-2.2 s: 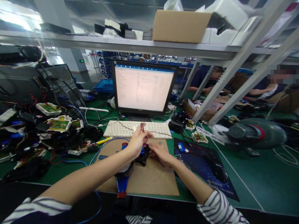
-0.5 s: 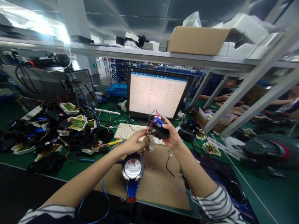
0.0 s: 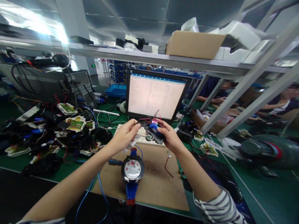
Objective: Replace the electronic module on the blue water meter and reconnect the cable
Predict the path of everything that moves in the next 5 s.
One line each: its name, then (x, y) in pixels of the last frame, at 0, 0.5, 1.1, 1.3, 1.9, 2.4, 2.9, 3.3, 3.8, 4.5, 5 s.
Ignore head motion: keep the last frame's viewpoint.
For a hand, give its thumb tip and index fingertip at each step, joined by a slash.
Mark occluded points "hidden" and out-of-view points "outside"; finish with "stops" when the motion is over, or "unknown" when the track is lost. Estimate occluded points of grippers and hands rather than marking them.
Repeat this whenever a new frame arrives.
black housing with blue battery and wires: (155, 131) (140, 149) (142, 148) (140, 151) (132, 151) (133, 151) (135, 151) (134, 153) stops
white electronic module with green circuit board: (134, 139) (115, 156) (110, 161) (108, 163) (104, 167) (106, 172) (108, 174) (108, 173) (104, 170) stops
green and black wire stripper pliers: hidden hidden hidden hidden hidden hidden hidden hidden hidden (194, 182) (190, 159)
left hand: (141, 126)/(138, 130) (138, 144)/(137, 134) (128, 144)/(133, 145) (126, 146)/(133, 145) (122, 147)/(124, 146) (124, 150)/(126, 146) (121, 155)/(125, 148) (117, 157)/(124, 147) (117, 162)/(123, 148) (134, 162)/(128, 144) (134, 165)/(130, 147)
right hand: (156, 129)/(155, 120) (139, 137)/(134, 136) (137, 148)/(131, 140) (138, 152)/(130, 137) (135, 147)/(130, 145) (136, 147)/(132, 145) (137, 147)/(132, 145) (137, 149)/(131, 145) (135, 149)/(129, 146) (199, 192)/(199, 181) (184, 169)/(187, 166)

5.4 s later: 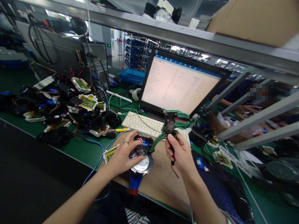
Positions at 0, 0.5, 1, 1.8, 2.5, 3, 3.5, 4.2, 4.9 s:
black housing with blue battery and wires: (144, 144) (144, 144) (144, 146) (144, 147) (144, 146) (144, 149) (140, 151) stops
white electronic module with green circuit board: (111, 154) (111, 154) (111, 154) (111, 154) (111, 154) (111, 154) (112, 158) (112, 155) (73, 188)
green and black wire stripper pliers: (170, 126) (160, 124) (183, 134) (169, 129) (159, 131) (154, 129) (160, 144) (167, 161) (162, 178)
left hand: (143, 157)/(144, 144) (143, 151)/(140, 141) (145, 155)/(142, 138) (146, 155)/(141, 139) (146, 155)/(141, 139) (145, 155)/(141, 139) (120, 154)/(112, 134) (108, 164)/(107, 147) (80, 192)/(67, 165)
right hand: (167, 135)/(170, 142) (157, 132)/(159, 139) (165, 142)/(164, 150) (157, 140)/(158, 144) (159, 142)/(161, 147) (155, 141)/(156, 145) unknown

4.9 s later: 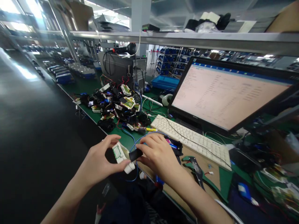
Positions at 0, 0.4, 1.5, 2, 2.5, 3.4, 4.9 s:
white electronic module with green circuit board: (123, 156) (117, 154) (147, 165) (148, 165) (147, 166) (148, 163) (173, 139)
left hand: (127, 160)/(121, 140) (119, 154)/(117, 142) (149, 161)/(150, 150) (149, 162)/(153, 148) (154, 164)/(158, 152) (153, 159)/(155, 150) (183, 151)/(178, 121)
right hand: (136, 156)/(136, 147) (138, 155)/(140, 151) (150, 162)/(151, 156) (155, 157)/(153, 158) (156, 157)/(154, 158) (159, 155)/(156, 156) (175, 150)/(179, 124)

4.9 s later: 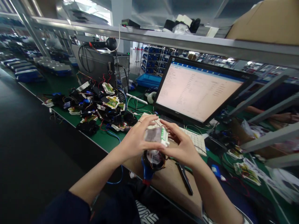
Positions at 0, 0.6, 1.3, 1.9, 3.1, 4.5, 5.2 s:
left hand: (163, 147)/(159, 119) (159, 148)/(154, 130) stops
right hand: (157, 147)/(160, 121) (162, 147)/(163, 134) (164, 147)/(159, 140) stops

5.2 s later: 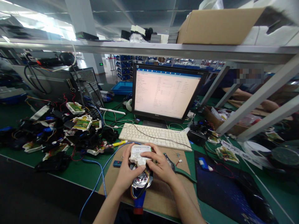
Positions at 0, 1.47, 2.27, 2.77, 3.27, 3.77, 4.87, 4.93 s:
blue cable with USB adapter: (117, 164) (117, 164) (117, 164) (117, 164) (117, 164) (122, 162) (128, 138) (132, 140)
left hand: (143, 164)/(133, 145) (138, 159)/(130, 143) (145, 158)/(136, 142) (143, 165)/(134, 145) (121, 154)/(119, 143) (118, 162)/(120, 164) (129, 140)/(126, 131) (133, 143)/(129, 132)
right hand: (147, 161)/(141, 156) (145, 163)/(140, 154) (145, 164)/(141, 155) (148, 162)/(141, 155) (148, 160)/(145, 147) stops

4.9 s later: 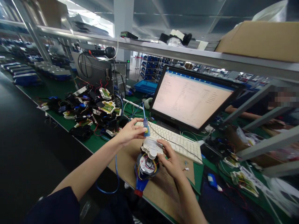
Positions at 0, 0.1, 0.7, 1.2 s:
blue cable with USB adapter: (146, 128) (149, 130) (152, 133) (153, 133)
left hand: (147, 130)/(144, 122) (149, 133)/(147, 123) (153, 137)/(152, 126) (152, 138)/(153, 128)

